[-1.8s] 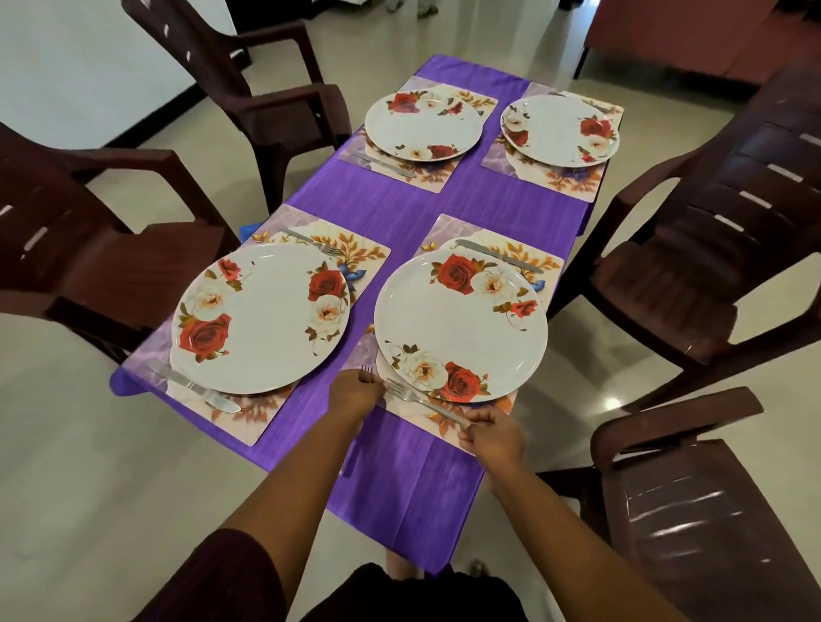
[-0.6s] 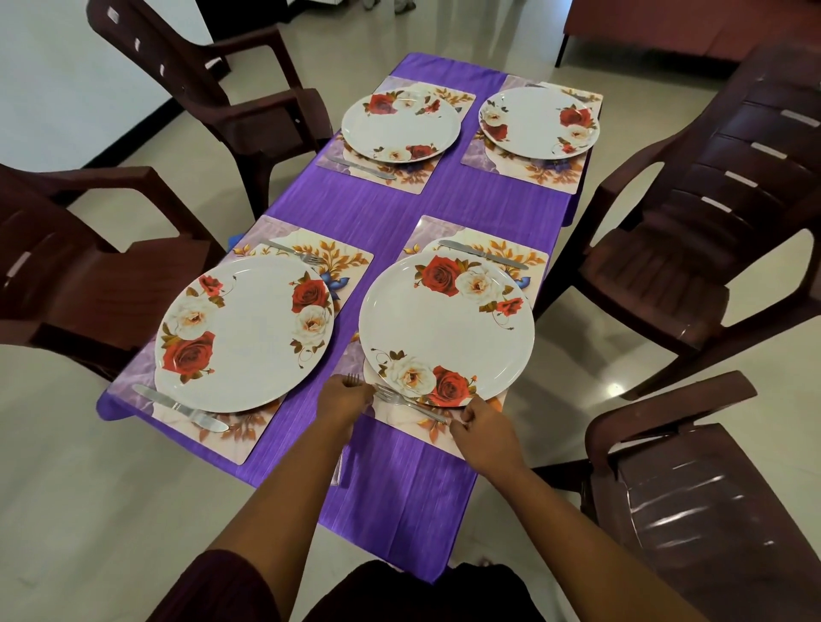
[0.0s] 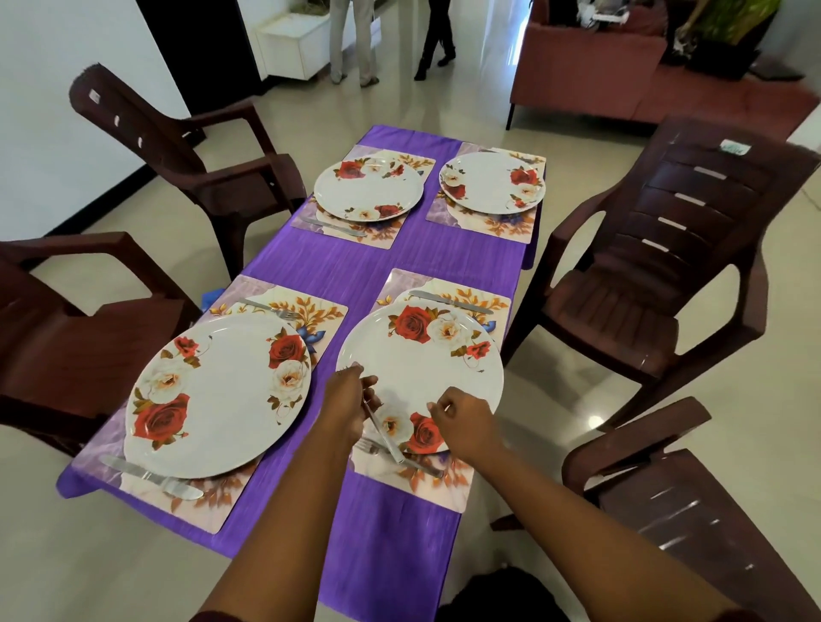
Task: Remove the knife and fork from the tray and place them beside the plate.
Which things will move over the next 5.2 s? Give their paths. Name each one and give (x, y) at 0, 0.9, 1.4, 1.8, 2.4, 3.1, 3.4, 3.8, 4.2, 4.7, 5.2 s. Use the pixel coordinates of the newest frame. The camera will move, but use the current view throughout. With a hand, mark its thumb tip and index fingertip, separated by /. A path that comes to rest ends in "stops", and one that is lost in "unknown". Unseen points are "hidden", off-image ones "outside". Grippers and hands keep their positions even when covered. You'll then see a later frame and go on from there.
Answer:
steel fork: (378, 425) (499, 336) (461, 307) (522, 321) (566, 337) (501, 281) (495, 253) (506, 223) (496, 216) (485, 215) (483, 210)
brown plastic armchair: (673, 519) (673, 519) (673, 519) (761, 537) (805, 575) (792, 418) (792, 418) hidden hidden hidden hidden
left hand: (361, 369)/(368, 372) (479, 295)/(475, 294) (432, 289)/(432, 288) (489, 303)/(497, 299) (534, 310)/(532, 310) (468, 263)/(473, 262) (472, 247)/(469, 243) (478, 223)/(471, 223) (461, 221)/(461, 220) (451, 218)/(454, 213) (462, 215)/(455, 212)
right hand: (432, 401)/(439, 413) (515, 354)/(512, 363) (504, 314)/(499, 329) (601, 490)/(616, 463) (652, 545)/(658, 536) (543, 267)/(532, 290) (517, 254)/(517, 265) (532, 233)/(526, 237) (518, 224)/(521, 227) (508, 228)/(507, 227) (507, 222)/(508, 221)

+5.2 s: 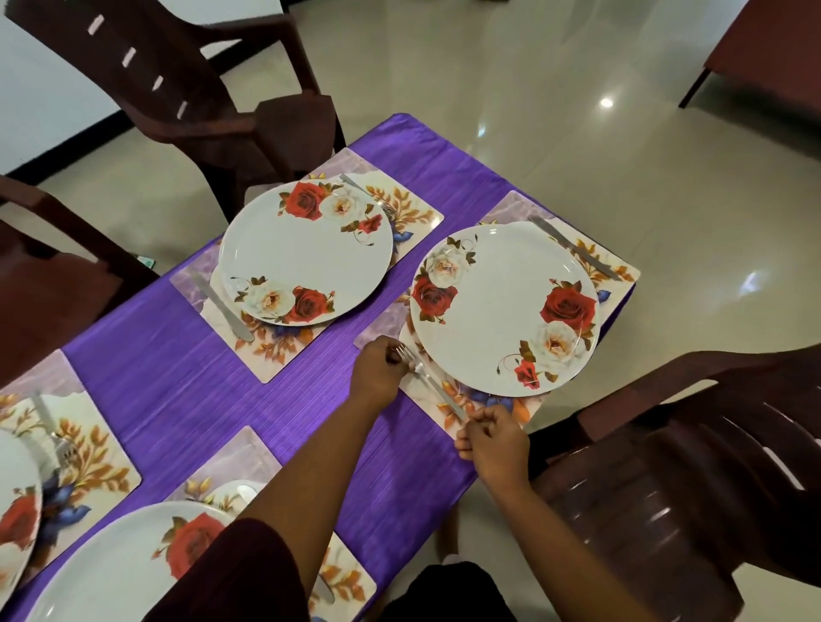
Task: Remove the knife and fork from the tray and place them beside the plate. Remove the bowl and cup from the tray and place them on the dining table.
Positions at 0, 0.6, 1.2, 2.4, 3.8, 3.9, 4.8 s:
steel fork: (434, 383) (434, 384) (424, 369) stops
left hand: (408, 363)/(402, 351) (421, 366)/(401, 351) (355, 369)/(343, 369) outside outside outside outside
right hand: (469, 417)/(472, 417) (465, 417)/(474, 412) (429, 428)/(430, 421) outside outside outside outside

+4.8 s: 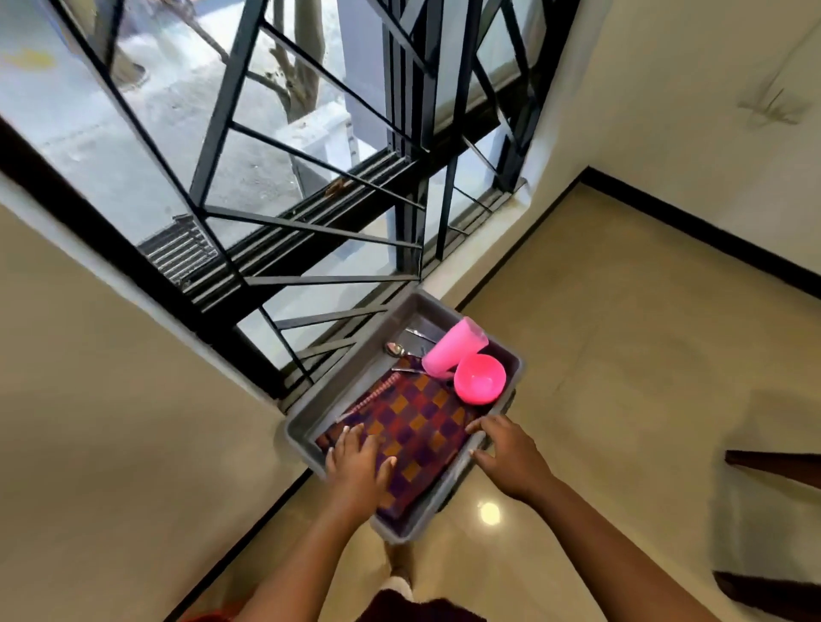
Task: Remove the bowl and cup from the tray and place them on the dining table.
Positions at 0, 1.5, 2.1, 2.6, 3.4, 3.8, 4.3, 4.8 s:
steel spoon: (413, 371) (394, 351) (448, 327) (672, 419) outside outside hidden outside
steel spoon: (409, 355) (387, 318) (483, 345) (694, 457) outside outside hidden hidden
left hand: (391, 449)/(379, 433) (385, 355)/(382, 357) (420, 359)/(423, 348) (654, 482)/(670, 455) outside outside outside outside
right hand: (469, 445)/(467, 429) (383, 321)/(380, 318) (482, 330)/(484, 322) (686, 444)/(716, 443) outside outside unknown

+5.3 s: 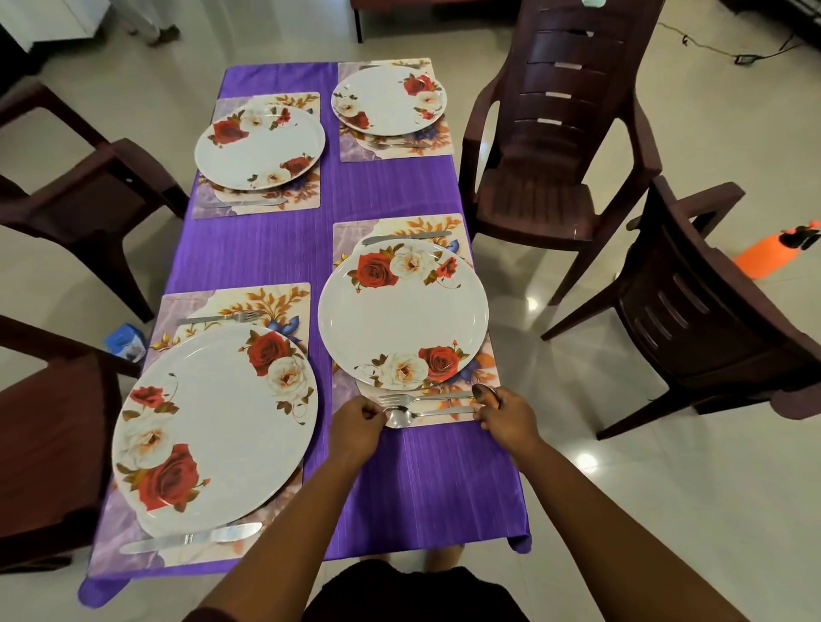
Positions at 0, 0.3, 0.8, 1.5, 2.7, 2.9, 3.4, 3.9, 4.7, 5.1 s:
steel spoon: (495, 413) (497, 412) (494, 426) (311, 461) (195, 310) (209, 302) (218, 301) (213, 300) (185, 311) (185, 311)
left hand: (383, 412)/(382, 413) (384, 413)/(382, 411) (371, 411)/(373, 414) (273, 485)/(277, 493) (156, 313)/(150, 308) (174, 305)/(169, 302) (179, 303)/(178, 302) (168, 293)/(166, 295) (196, 410)/(201, 344) outside
right hand: (480, 410)/(476, 403) (483, 402)/(478, 400) (490, 396)/(481, 394) (338, 443)/(330, 441) (248, 297)/(251, 298) (257, 290)/(262, 294) (264, 289)/(270, 292) (264, 286)/(273, 284) (250, 447)/(281, 411) outside

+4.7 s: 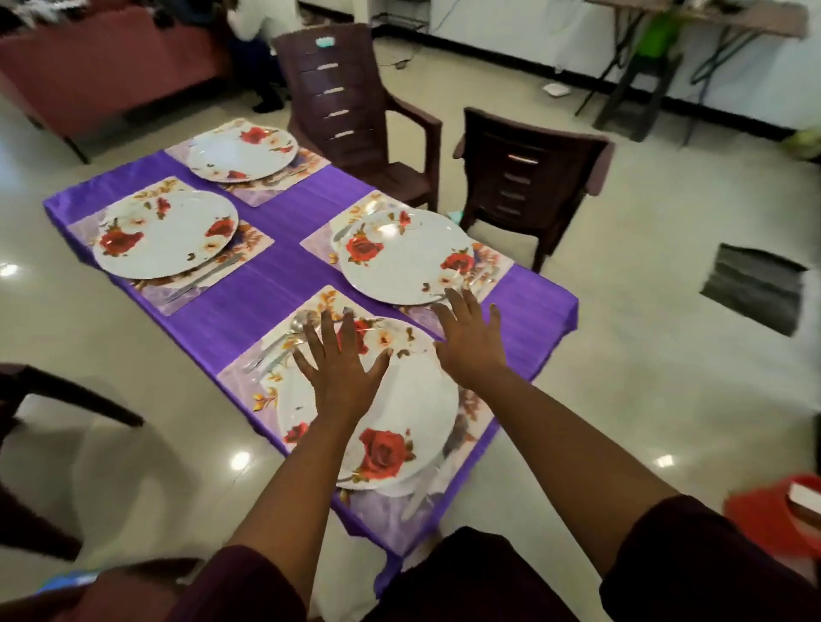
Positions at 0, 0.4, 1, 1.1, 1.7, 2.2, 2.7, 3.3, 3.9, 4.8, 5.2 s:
left hand: (392, 352)/(352, 315) (570, 490)/(542, 425) outside outside outside outside outside outside outside outside outside
right hand: (445, 344)/(445, 306) (638, 518)/(655, 471) outside outside outside outside outside outside outside outside outside

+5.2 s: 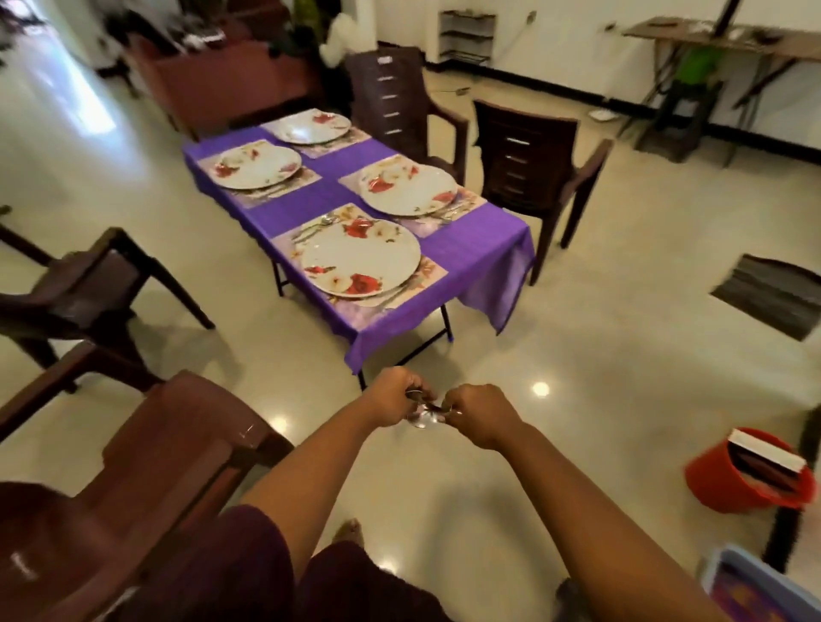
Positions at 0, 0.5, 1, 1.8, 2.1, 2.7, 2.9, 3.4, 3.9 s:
steel spoon: (418, 399) (323, 307) (286, 276) (265, 227) (259, 199) (191, 144) (186, 138) (199, 147) (198, 157)
steel spoon: (437, 413) (329, 317) (283, 281) (278, 200) (271, 174) (203, 131) (200, 122) (210, 129) (217, 140)
left hand: (408, 406)/(424, 397) (333, 315)/(332, 316) (289, 270)/(292, 269) (279, 203)/(286, 206) (276, 181)/(281, 187) (208, 143)/(210, 149) (201, 139)/(203, 140) (208, 148)/(209, 148) (213, 157)/(216, 157)
right hand: (433, 411)/(439, 408) (334, 328)/(324, 336) (296, 283)/(287, 292) (296, 193)/(296, 195) (293, 171)/(291, 175) (233, 132)/(230, 132) (228, 123)/(227, 127) (235, 131)/(234, 132) (242, 144)/(246, 145)

